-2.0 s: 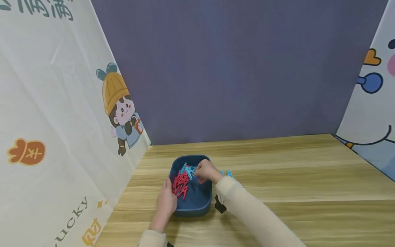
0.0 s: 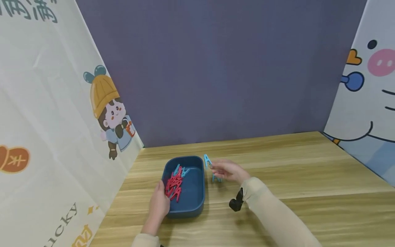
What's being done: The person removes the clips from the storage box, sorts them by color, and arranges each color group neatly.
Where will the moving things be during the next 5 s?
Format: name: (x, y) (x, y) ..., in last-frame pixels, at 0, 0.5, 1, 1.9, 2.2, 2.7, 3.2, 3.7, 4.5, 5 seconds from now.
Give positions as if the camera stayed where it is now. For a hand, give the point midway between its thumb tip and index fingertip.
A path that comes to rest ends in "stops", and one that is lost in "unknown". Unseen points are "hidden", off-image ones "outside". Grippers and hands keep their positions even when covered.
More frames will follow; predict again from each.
light blue clothespin: (207, 161) (219, 161) (228, 163) (232, 171) (231, 173) stops
right hand: (213, 165) (225, 167) (234, 170) (238, 177) (238, 178) (239, 179) (240, 180) (235, 168) (207, 156) (193, 154)

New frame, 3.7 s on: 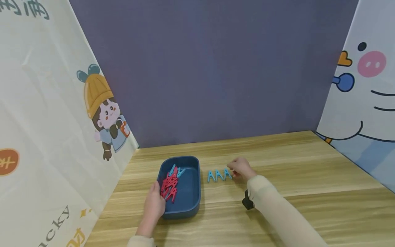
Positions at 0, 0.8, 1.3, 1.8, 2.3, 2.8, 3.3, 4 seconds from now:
right hand: (230, 168) (202, 156) (187, 155) (179, 157) (178, 161) (179, 164) (179, 166) (182, 170)

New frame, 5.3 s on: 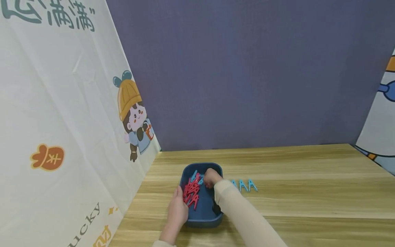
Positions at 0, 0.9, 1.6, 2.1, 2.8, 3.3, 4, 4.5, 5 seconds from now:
light blue clothespin: (201, 180) (201, 184) (199, 178) (200, 169) (207, 161) (214, 160) (224, 161) (238, 162) (247, 163)
right hand: (208, 185) (209, 186) (206, 181) (204, 172) (210, 163) (218, 160) (227, 162) (241, 164) (251, 166)

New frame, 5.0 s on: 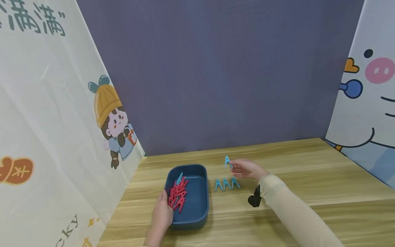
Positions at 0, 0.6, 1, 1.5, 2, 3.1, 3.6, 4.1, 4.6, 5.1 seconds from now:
light blue clothespin: (228, 162) (237, 164) (241, 168) (245, 177) (244, 179) stops
right hand: (232, 165) (241, 167) (245, 172) (249, 179) (250, 182) (249, 185) (246, 171) (234, 161) (219, 158) (202, 159)

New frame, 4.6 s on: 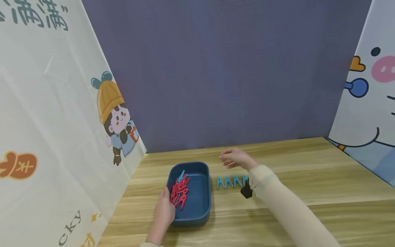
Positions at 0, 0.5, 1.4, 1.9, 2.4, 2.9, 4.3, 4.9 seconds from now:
right hand: (222, 156) (204, 157) (179, 170) (176, 176) (176, 183) (178, 189) (179, 199) (180, 198)

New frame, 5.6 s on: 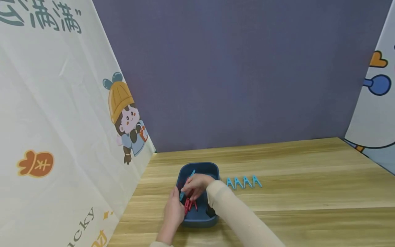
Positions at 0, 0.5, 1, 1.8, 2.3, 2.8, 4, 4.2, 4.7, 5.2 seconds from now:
light blue clothespin: (182, 196) (184, 194) (186, 188) (195, 178) (201, 176) (208, 171) (221, 166) (224, 168) (229, 168) (236, 169)
right hand: (184, 193) (185, 190) (188, 184) (197, 173) (203, 169) (212, 166) (226, 163) (229, 164) (233, 165) (239, 166)

